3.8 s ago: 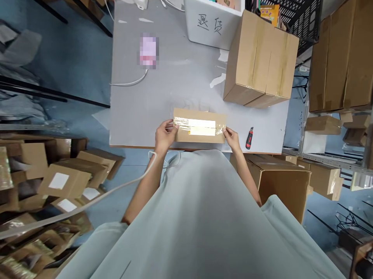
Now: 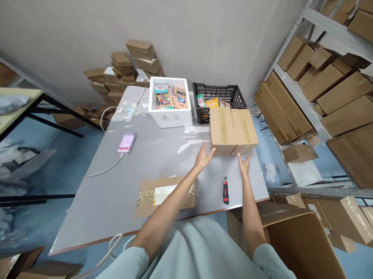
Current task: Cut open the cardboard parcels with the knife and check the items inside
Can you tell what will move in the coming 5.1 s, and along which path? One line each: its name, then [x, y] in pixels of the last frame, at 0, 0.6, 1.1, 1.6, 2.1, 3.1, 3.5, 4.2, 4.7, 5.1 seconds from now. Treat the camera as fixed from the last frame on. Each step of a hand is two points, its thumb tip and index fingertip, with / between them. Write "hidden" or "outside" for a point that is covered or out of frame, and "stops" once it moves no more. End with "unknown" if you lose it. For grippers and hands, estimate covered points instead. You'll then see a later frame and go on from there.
small taped cardboard parcel with white label: [166, 195] [170, 194] [166, 196] [166, 195] [165, 195] [170, 194] [161, 198] [174, 199] [162, 202] [165, 201]
red and black utility knife: [226, 191] [218, 179] [158, 198] [158, 198] [154, 199] [206, 190] [209, 187] [190, 189] [161, 210] [141, 223]
large taped cardboard box: [233, 131] [232, 123] stops
left hand: [213, 149]/[206, 142] [156, 196]/[148, 182] [144, 207]/[151, 189] [148, 207]/[154, 187] [146, 207]/[153, 188] [155, 196]/[149, 188] [145, 195]/[139, 190] unknown
right hand: [234, 159]/[245, 158] [217, 183]/[218, 181] [157, 200]/[166, 195] [156, 202]/[166, 197] [156, 199]/[167, 195] [204, 192]/[209, 189] [204, 187]/[205, 189] [187, 187]/[194, 186] [160, 212]/[170, 202] [142, 225]/[151, 212]

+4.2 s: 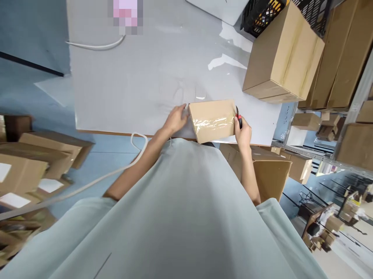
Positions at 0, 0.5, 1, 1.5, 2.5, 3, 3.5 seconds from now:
small taped cardboard parcel with white label: [211, 121] [210, 120] [211, 120] [211, 121] [214, 121] [218, 117] [214, 115]
red and black utility knife: [239, 119] [222, 129] [201, 132] [199, 136] [207, 143] [241, 126] [236, 127]
right hand: [237, 116]/[234, 117] [219, 129]/[220, 124] [198, 134]/[199, 125] [197, 140]/[200, 134] [210, 146]/[209, 138] [240, 128]/[238, 120] [236, 129]/[233, 122]

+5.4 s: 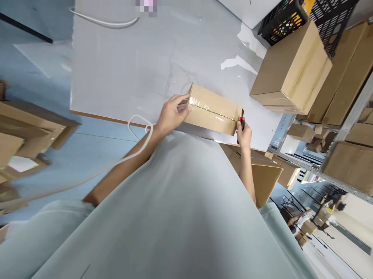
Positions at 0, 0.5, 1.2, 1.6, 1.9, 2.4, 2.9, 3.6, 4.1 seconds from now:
small taped cardboard parcel with white label: [213, 110] [210, 110] [210, 109] [211, 109] [214, 111] [205, 109] [217, 114] [223, 117] [219, 120]
red and black utility knife: hidden [199, 111] [204, 110] [233, 119] [250, 129] [240, 131] [249, 131] [244, 124] [246, 126]
left hand: [190, 109]/[193, 95] [191, 111]/[195, 99] [191, 110]/[195, 99] [193, 108]/[190, 96] [199, 109]/[191, 96] [188, 103]/[177, 90] [184, 105]/[182, 90] [200, 115]/[207, 93] [200, 108]/[209, 90]

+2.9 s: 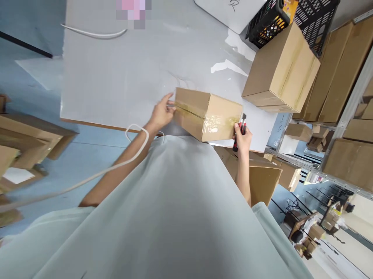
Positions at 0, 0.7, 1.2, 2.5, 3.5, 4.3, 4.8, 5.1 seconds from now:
small taped cardboard parcel with white label: [207, 115] [213, 119] [209, 121] [209, 124] [211, 121] [210, 123] [211, 121] [206, 121]
red and black utility knife: [241, 131] [233, 124] [234, 125] [180, 129] [246, 140] [248, 135] [246, 141] [247, 131]
left hand: [174, 108]/[172, 94] [190, 118]/[196, 95] [188, 110]/[196, 92] [196, 107]/[201, 104] [229, 130]/[231, 128] [227, 131]/[229, 129] [228, 131]/[229, 127] [198, 122]/[191, 104]
right hand: [235, 122]/[234, 127] [232, 124]/[235, 121] [234, 127]/[238, 121] [191, 138]/[192, 134] [233, 140]/[233, 133] [232, 136]/[230, 134] [232, 146]/[230, 142] [241, 133]/[246, 129]

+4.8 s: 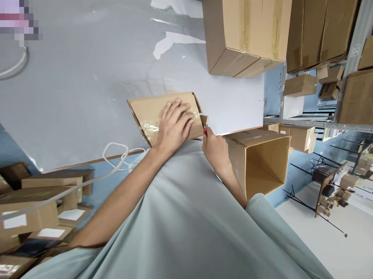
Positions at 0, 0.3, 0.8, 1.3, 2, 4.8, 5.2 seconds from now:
small taped cardboard parcel with white label: [167, 119] [164, 122] [140, 122] [166, 107] [159, 114] [149, 116] [137, 118]
red and black utility knife: [206, 131] [225, 111] [218, 117] stops
left hand: [194, 122]/[196, 116] [150, 127]/[128, 109] [77, 136]/[74, 128] [120, 109]/[128, 110] [136, 145]/[144, 144] unknown
right hand: [207, 138]/[206, 133] [223, 115]/[228, 109] [185, 110]/[185, 113] unknown

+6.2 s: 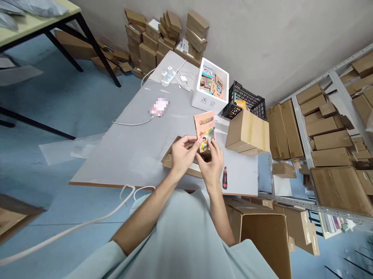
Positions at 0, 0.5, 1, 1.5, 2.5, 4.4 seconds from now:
peach-colored illustrated booklet: [205, 131] [201, 134] [182, 126] [178, 131] [182, 143] [199, 146]
left hand: [206, 140]/[200, 140] [190, 138]/[193, 139] [177, 144]/[183, 141] [162, 138]/[170, 139] [168, 148]/[172, 149] [192, 162]/[197, 161]
right hand: [200, 151]/[208, 141] [206, 145]/[203, 147] [175, 149]/[181, 139] [181, 144]/[182, 142] [183, 150]/[184, 151] [188, 150]/[177, 167]

